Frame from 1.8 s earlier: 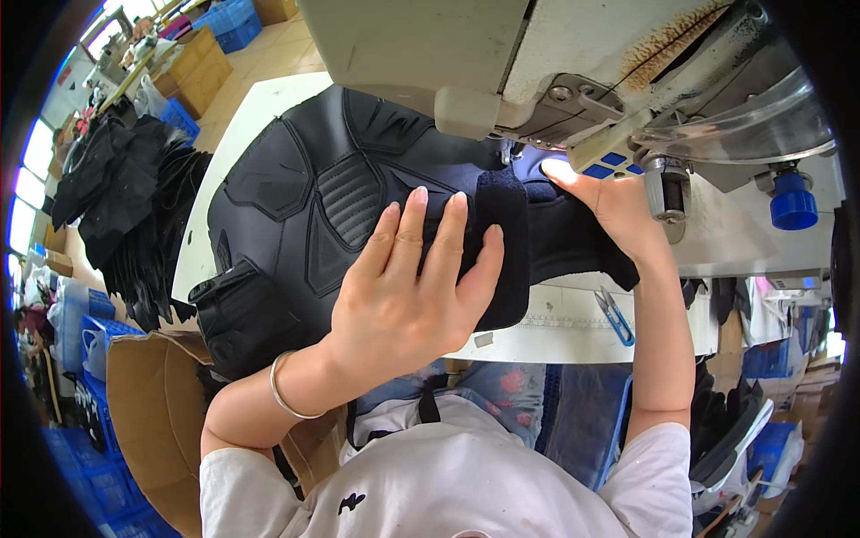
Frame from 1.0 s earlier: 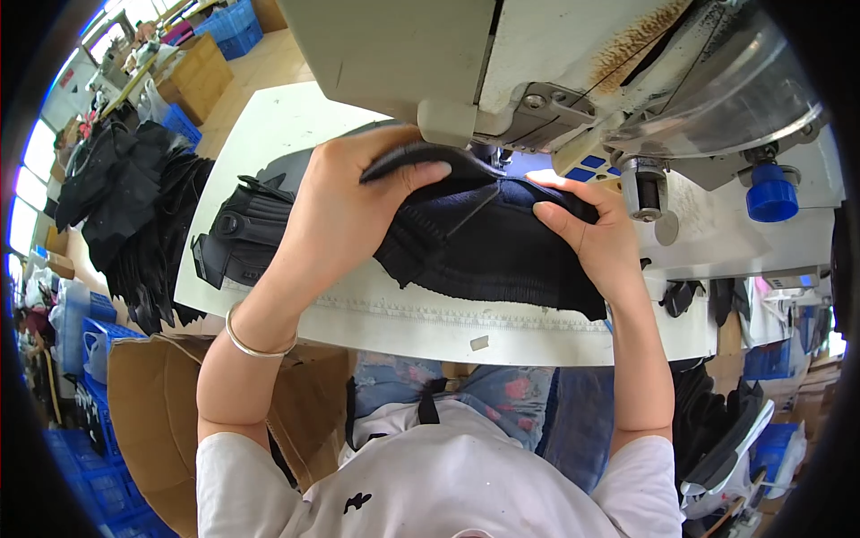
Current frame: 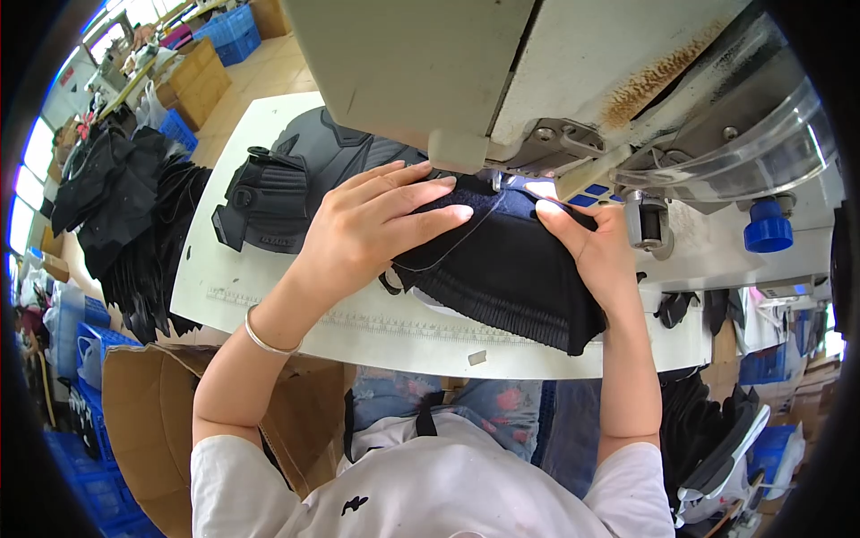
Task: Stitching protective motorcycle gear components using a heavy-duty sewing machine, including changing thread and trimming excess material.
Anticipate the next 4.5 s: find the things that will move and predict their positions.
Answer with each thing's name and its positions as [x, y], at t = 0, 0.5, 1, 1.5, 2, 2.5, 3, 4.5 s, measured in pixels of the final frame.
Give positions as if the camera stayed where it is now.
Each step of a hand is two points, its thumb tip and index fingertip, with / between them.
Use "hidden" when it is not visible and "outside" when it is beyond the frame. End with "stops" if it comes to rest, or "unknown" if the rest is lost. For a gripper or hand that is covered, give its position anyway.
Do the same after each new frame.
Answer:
black armored boot upper with attached grey lining: [410, 208] [409, 213] [351, 261] [340, 313] [357, 317] [363, 319] [364, 317] [256, 273]
blue thread snips: [606, 333] [606, 333] [606, 333] [606, 333] [606, 333] [611, 322] [506, 335] [480, 268]
left hand: [420, 225]/[456, 207] [412, 224]/[452, 207] [386, 353]/[404, 349] [376, 412]/[389, 412] [394, 374]/[412, 331] [435, 304]/[445, 297] [438, 308]/[448, 302] [98, 297]/[76, 305]
right hand: [536, 210]/[557, 221] [536, 210]/[536, 200] [478, 311]/[472, 291] [457, 379]/[456, 357] [545, 382]/[531, 357] [617, 330]/[623, 318] [500, 346]/[512, 326] [424, 292]/[439, 234]

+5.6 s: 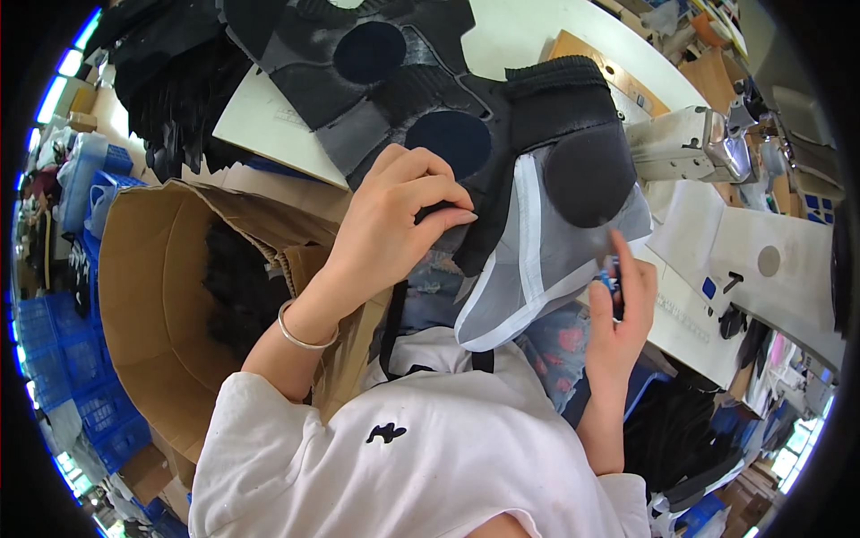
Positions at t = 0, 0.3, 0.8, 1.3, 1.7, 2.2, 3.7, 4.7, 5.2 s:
black armored boot upper with attached grey lining: [457, 134] [458, 135] [458, 138] [461, 143] [461, 143] [462, 150] [554, 279] [630, 359] [90, 412]
blue thread snips: [609, 273] [532, 248] [523, 251] [528, 242] [673, 278] [669, 296] stops
left hand: [456, 218]/[455, 206] [457, 213]/[456, 205] [453, 208]/[453, 199] [443, 194]/[443, 187] [436, 242]/[486, 215] [413, 256]/[475, 217] [348, 241]/[284, 177] [752, 374]/[775, 295] unknown
right hand: [585, 282]/[614, 238] [531, 266]/[545, 234] [515, 263]/[525, 239] [521, 253]/[534, 232] [661, 294]/[672, 271] [619, 304]/[634, 272] [681, 349]/[683, 328] [624, 303]/[610, 284] [567, 289]/[551, 268]

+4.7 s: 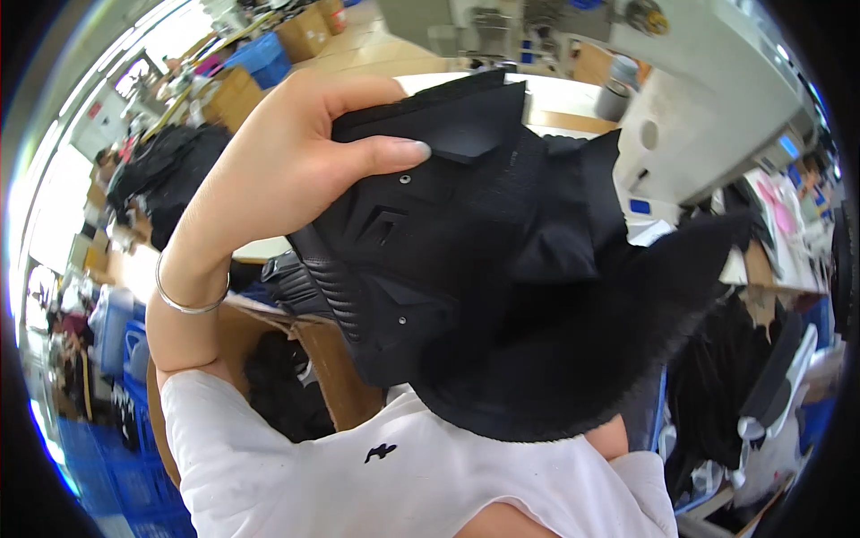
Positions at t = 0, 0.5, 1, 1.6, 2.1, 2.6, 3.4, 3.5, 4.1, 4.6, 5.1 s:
black armored boot upper with attached grey lining: [497, 256] [155, 338] [289, 396] hidden hidden hidden hidden hidden hidden hidden hidden
blue thread snips: [593, 231] [593, 231] [593, 231] [593, 231] [593, 231] [593, 231] [593, 231] [593, 231] [593, 231] [593, 231] [639, 252]
black molded armor panel: hidden hidden hidden [180, 175] [185, 169] [184, 169] [182, 46] [217, 24] [363, 166] [374, 157] [374, 157]
left hand: [408, 154]/[401, 127] [70, 287]/[70, 265] [226, 348]/[219, 337] [134, 175]/[119, 181] [150, 176]/[127, 186] [143, 162]/[135, 174] [178, 48]/[168, 70] [189, 44]/[174, 78] [337, 198]/[314, 214] [531, 255]/[543, 243] [636, 276]/[638, 274]
right hand: [560, 261]/[544, 255] [502, 274]/[485, 266] [507, 308]/[498, 305] [569, 322]/[565, 319] [577, 319]/[570, 316] [557, 321]/[553, 318] [561, 327]/[560, 323] [566, 316]/[561, 317] [580, 328]/[574, 320] [773, 375]/[795, 370] unknown

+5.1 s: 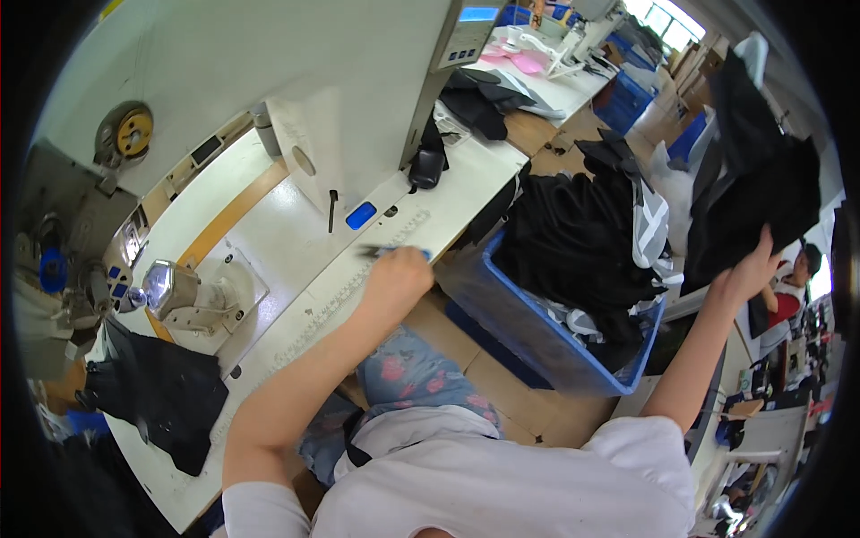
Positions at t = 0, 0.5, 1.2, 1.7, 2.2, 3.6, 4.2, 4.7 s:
blue thread snips: [394, 252] [422, 207] stops
black molded armor panel: [159, 393] [159, 393] [159, 393] [159, 393] [159, 393] [181, 428] [182, 416] [181, 416]
black and grey fabric lining with elastic cuff: [746, 182] [539, 275] [339, 397] [267, 367] [252, 349] [242, 365] [251, 354] [252, 353]
left hand: [410, 273]/[411, 268] [499, 287]/[497, 275] [303, 368]/[290, 378] [214, 338]/[237, 354] [204, 327]/[227, 328] [149, 347]/[139, 342] [149, 334]/[129, 311] [147, 337]/[129, 312]
right hand: [767, 222]/[774, 215] [575, 324]/[592, 294] [287, 329]/[272, 312] [215, 307]/[202, 297] [194, 289]/[190, 281] [188, 292]/[172, 279] [196, 288]/[181, 274] [198, 288]/[184, 273]

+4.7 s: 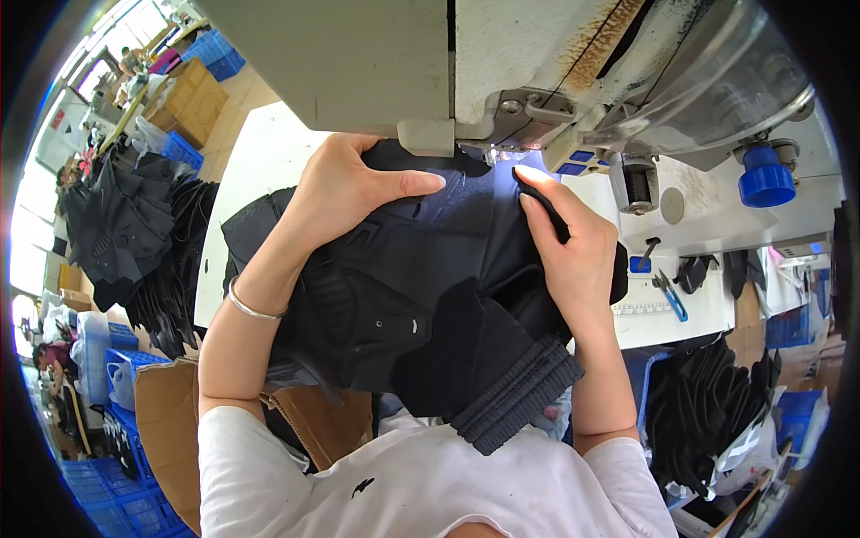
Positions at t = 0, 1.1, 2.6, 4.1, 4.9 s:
black molded armor panel: [365, 276] [374, 278] [394, 288] [386, 268] [384, 266]
black and grey fabric lining with elastic cuff: [531, 307] [538, 294] [566, 286] [561, 269] [564, 256]
left hand: [429, 187]/[417, 140] [451, 185]/[409, 152] [448, 181]/[431, 171] [447, 151]/[438, 157] [450, 144]/[437, 145]
right hand: [530, 205]/[527, 178] [534, 187]/[536, 176] [545, 179]/[565, 178] [542, 164]/[563, 170] [569, 164]/[543, 134]

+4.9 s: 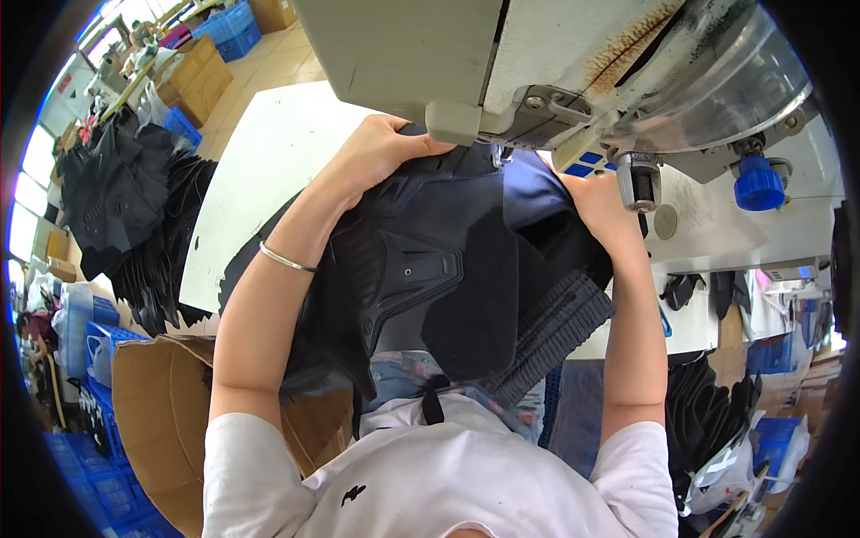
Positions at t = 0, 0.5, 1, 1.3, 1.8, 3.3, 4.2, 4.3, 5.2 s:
black molded armor panel: [376, 256] [376, 249] [377, 236] [383, 243] [361, 248] [352, 222] [349, 231] [351, 231] [325, 232]
black and grey fabric lining with elastic cuff: [555, 262] [561, 258] [557, 246] [556, 250] [573, 244] [551, 239] [578, 233] [579, 231] [541, 240]
left hand: [455, 140]/[441, 141] [443, 137]/[438, 120] [435, 125]/[427, 109] [429, 120]/[418, 92] [465, 356]/[460, 341] [433, 279]/[455, 259] [458, 293]/[476, 267] [460, 291]/[478, 264] [433, 187]/[425, 177]
right hand: [568, 173]/[545, 140] [558, 176]/[564, 154] [571, 185]/[578, 167] [598, 323]/[591, 288] [562, 286]/[579, 253] [496, 294]/[508, 258] [512, 294]/[517, 259] [516, 291]/[523, 255] [498, 273]/[511, 243]

